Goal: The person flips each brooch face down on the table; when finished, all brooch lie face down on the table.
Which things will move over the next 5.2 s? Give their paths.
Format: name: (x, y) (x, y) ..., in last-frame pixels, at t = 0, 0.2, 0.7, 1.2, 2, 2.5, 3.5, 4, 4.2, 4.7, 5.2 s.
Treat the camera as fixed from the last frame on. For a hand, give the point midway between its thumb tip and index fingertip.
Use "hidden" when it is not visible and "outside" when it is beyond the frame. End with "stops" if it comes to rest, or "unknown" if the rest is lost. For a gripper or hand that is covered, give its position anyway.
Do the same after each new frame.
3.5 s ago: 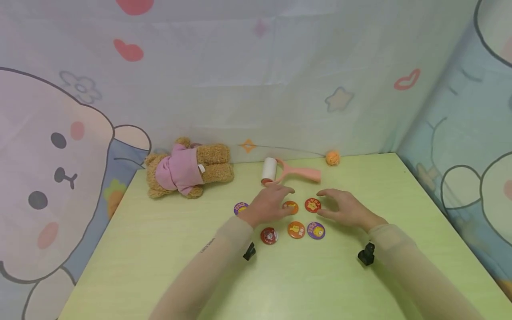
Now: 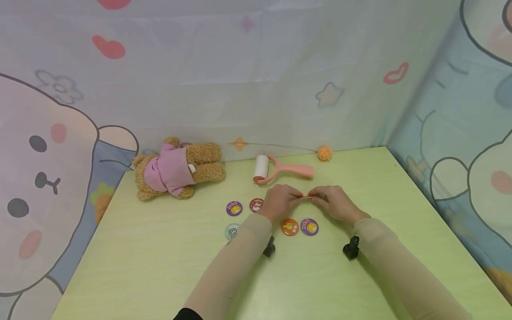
left hand: (298, 196) (298, 195) (297, 192) (297, 195) (298, 198) (298, 199) (291, 193) (280, 195) (279, 197) (278, 202) (276, 203)
right hand: (305, 196) (303, 195) (306, 190) (304, 195) (305, 198) (305, 199) (303, 196) (295, 194) (290, 197) (285, 201) (284, 203)

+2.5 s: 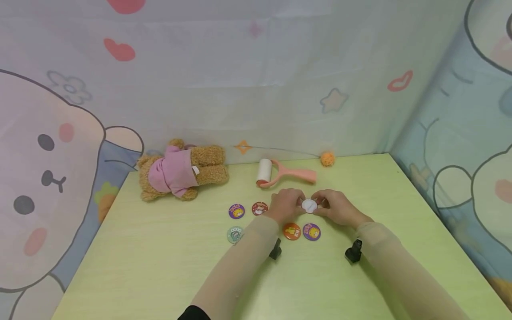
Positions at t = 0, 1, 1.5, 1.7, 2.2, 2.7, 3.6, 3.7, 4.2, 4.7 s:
left hand: (301, 203) (294, 197) (283, 199) (281, 201) (280, 205) stops
right hand: (308, 203) (306, 200) (298, 198) (293, 201) (287, 205) stops

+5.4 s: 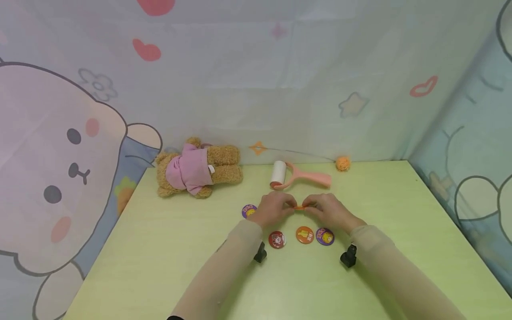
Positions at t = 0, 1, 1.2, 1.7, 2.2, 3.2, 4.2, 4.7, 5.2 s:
left hand: (292, 206) (293, 203) (293, 201) (291, 200) (292, 203) (293, 207) (293, 208) (288, 205) (281, 204)

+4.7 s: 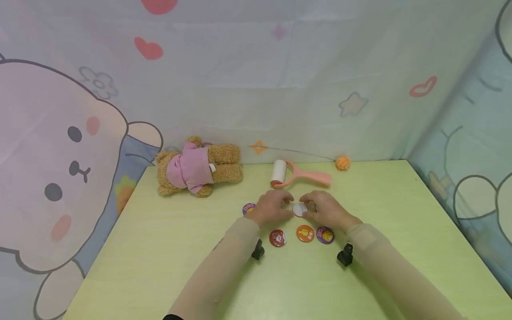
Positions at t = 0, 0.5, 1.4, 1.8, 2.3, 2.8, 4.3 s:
left hand: (289, 204) (282, 203) (269, 205) (267, 207) (269, 207) (268, 209) (269, 205)
right hand: (297, 205) (290, 204) (280, 204) (274, 206) stops

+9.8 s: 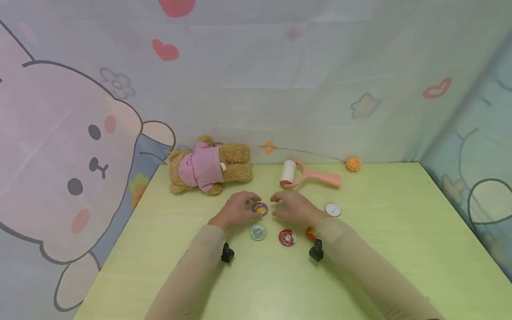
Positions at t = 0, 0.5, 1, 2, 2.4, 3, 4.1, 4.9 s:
right hand: (270, 204) (264, 206) (262, 208) (263, 209) (261, 209) (262, 208) (262, 200) (262, 201)

